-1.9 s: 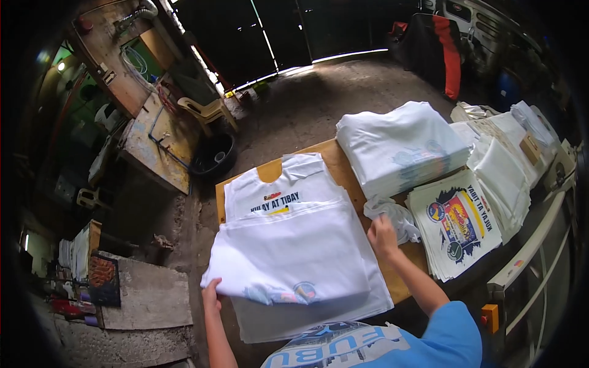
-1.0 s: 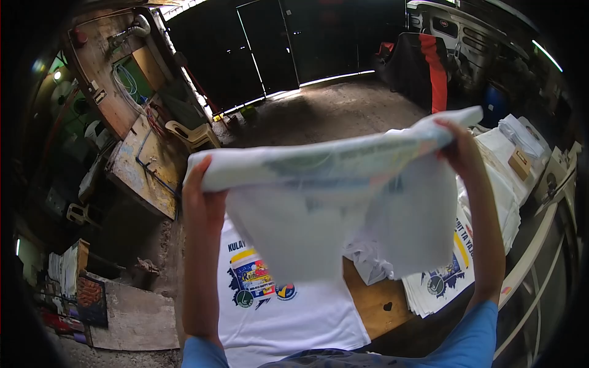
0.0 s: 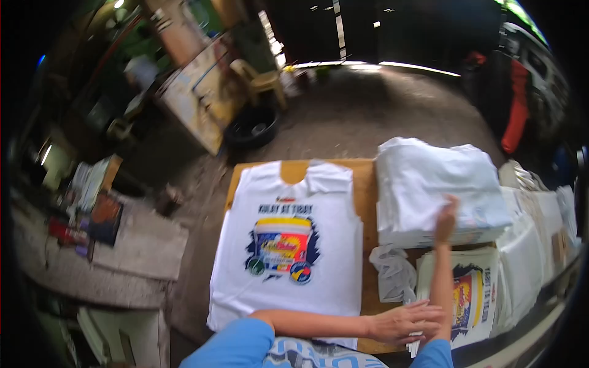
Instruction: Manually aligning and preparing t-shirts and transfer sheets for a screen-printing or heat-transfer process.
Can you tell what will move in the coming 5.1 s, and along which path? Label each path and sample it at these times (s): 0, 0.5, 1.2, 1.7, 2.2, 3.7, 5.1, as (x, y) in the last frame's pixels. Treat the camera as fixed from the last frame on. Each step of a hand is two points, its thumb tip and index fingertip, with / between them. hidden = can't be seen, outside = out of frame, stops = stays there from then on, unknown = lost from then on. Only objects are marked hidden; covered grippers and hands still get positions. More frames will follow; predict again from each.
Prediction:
left hand: (418, 334)/(431, 323) outside/(362, 365) outside outside outside outside outside
right hand: (443, 209)/(444, 200) (248, 303)/(248, 297) (221, 329)/(221, 327) outside outside unknown

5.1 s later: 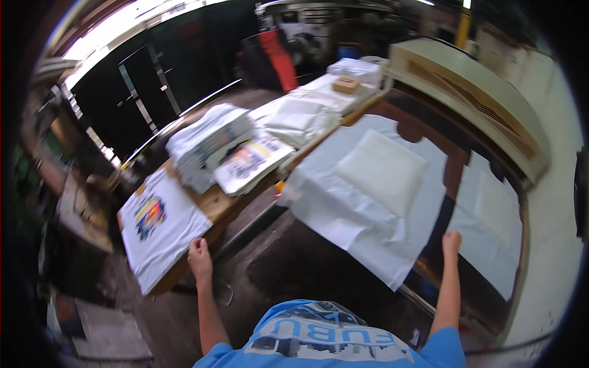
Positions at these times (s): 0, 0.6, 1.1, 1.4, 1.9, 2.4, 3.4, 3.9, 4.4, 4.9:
white transfer sheet: (381, 171) (381, 171) (381, 171) (379, 168) (340, 193) (331, 201) (303, 191) (320, 192) (306, 189) (200, 147)
white transfer sheet: (495, 207) (495, 207) (495, 207) (495, 207) (495, 207) (457, 235) (337, 179) (312, 183) (300, 180) (203, 128)
left hand: (202, 239)/(202, 241) (283, 180)/(281, 176) (339, 165)/(336, 159) (335, 167)/(333, 159) (283, 210)/(282, 204) (279, 222)/(281, 223) (282, 220)/(285, 227) (290, 218)/(291, 223) (269, 198)/(272, 202) (196, 152)/(197, 151)
right hand: (446, 235)/(449, 237) (422, 262)/(425, 265) (403, 366)/(401, 358) (384, 332)/(385, 333) (347, 248)/(339, 233) (427, 237)/(434, 230) (311, 223)/(313, 214) (275, 236)/(283, 235) (329, 232)/(318, 222) (251, 139)/(240, 138)

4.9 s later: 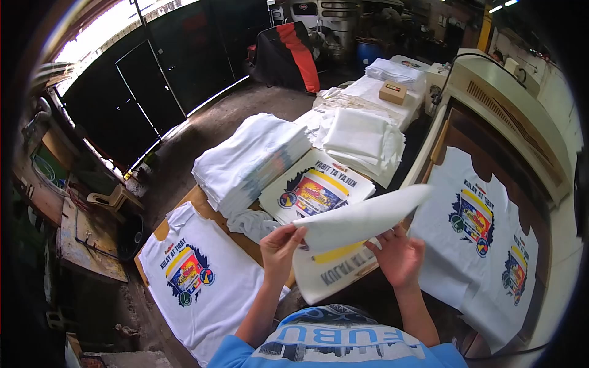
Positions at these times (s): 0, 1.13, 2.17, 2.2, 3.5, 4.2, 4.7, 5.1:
white shirt panel with colorful print: (511, 281) (511, 281) (511, 281) (511, 281) (509, 287) (532, 260) (497, 240) (465, 244)
white transfer sheet: (345, 247) (363, 128) (365, 140) stops
white transfer sheet: (359, 219) (364, 125) (365, 140) stops
left hand: (305, 232)/(304, 228) (299, 212)/(303, 211) (374, 290)/(377, 292) (379, 298)/(381, 300) (472, 308)/(464, 316) (516, 208)/(515, 205) (417, 224)/(413, 229) (392, 257)/(389, 253)
right hand: (421, 231)/(392, 220) (358, 145)/(361, 150) (401, 265)/(396, 269) (408, 276)/(402, 277) (501, 348)/(494, 344) unknown

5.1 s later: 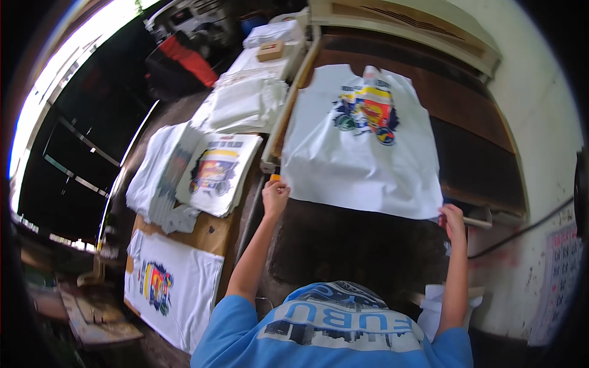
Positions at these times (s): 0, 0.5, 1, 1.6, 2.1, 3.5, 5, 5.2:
white shirt panel with colorful print: (354, 147) (362, 144) (358, 147) (302, 284) (254, 348) outside (169, 292) (173, 293)
white shirt panel with colorful print: (364, 143) (369, 143) (365, 144) (303, 284) outside (178, 364) (168, 289) (174, 290)
left hand: (287, 189)/(284, 186) (291, 189)/(287, 185) (273, 186)/(270, 185) (255, 348)/(255, 347) outside outside (202, 361)/(205, 360) (211, 361)/(211, 362)
right hand: (440, 207)/(441, 209) (441, 211)/(442, 214) (441, 213)/(443, 214) (389, 251)/(394, 249) (254, 228)/(257, 231) (119, 250)/(120, 248) (218, 249)/(219, 251) (226, 248)/(229, 251)

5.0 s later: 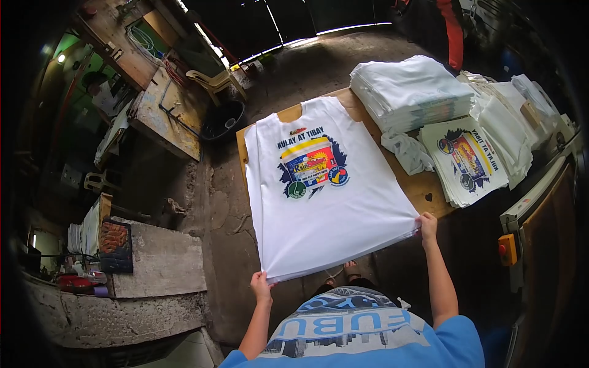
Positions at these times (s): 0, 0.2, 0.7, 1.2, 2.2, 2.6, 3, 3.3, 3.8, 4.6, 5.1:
white shirt panel with colorful print: (322, 189) (319, 191) (356, 265) stops
white shirt panel with colorful print: (324, 186) (322, 188) (306, 184) (356, 265) stops
left hand: (263, 271)/(266, 272) (268, 277)/(267, 278) (271, 181)/(265, 183) (264, 164)/(273, 168) outside outside outside outside unknown
right hand: (418, 218)/(419, 221) (419, 223)/(419, 228) (378, 246)/(380, 243) (362, 262)/(361, 259) outside outside outside unknown

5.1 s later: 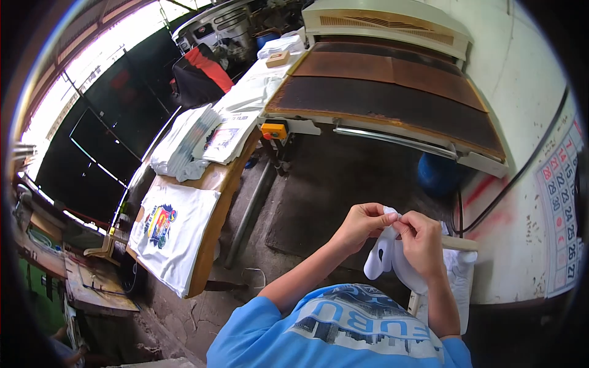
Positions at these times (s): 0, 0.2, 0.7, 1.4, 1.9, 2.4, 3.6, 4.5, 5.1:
plain white shirt panel: (385, 248) (367, 207) (300, 161) (350, 70) (344, 95) (328, 85) (329, 47) (342, 65) (335, 63)
plain white shirt panel: (403, 259) (396, 229) (440, 211) (458, 127) (449, 111) stops
left hand: (392, 214)/(393, 217) (334, 179)/(342, 180) (183, 158)/(189, 155) (329, 48)/(328, 47) (308, 119)/(308, 113) (288, 96)/(289, 96) (284, 21)/(283, 17) (300, 75)/(299, 73) (285, 87)/(286, 85)
right hand: (400, 221)/(402, 224) (427, 189)/(424, 192) (535, 229)/(531, 222) (437, 88)/(435, 89) (360, 124)/(359, 128) (354, 110)/(353, 112) (382, 6)/(382, 7) (392, 82)/(393, 85) (396, 95)/(399, 98)

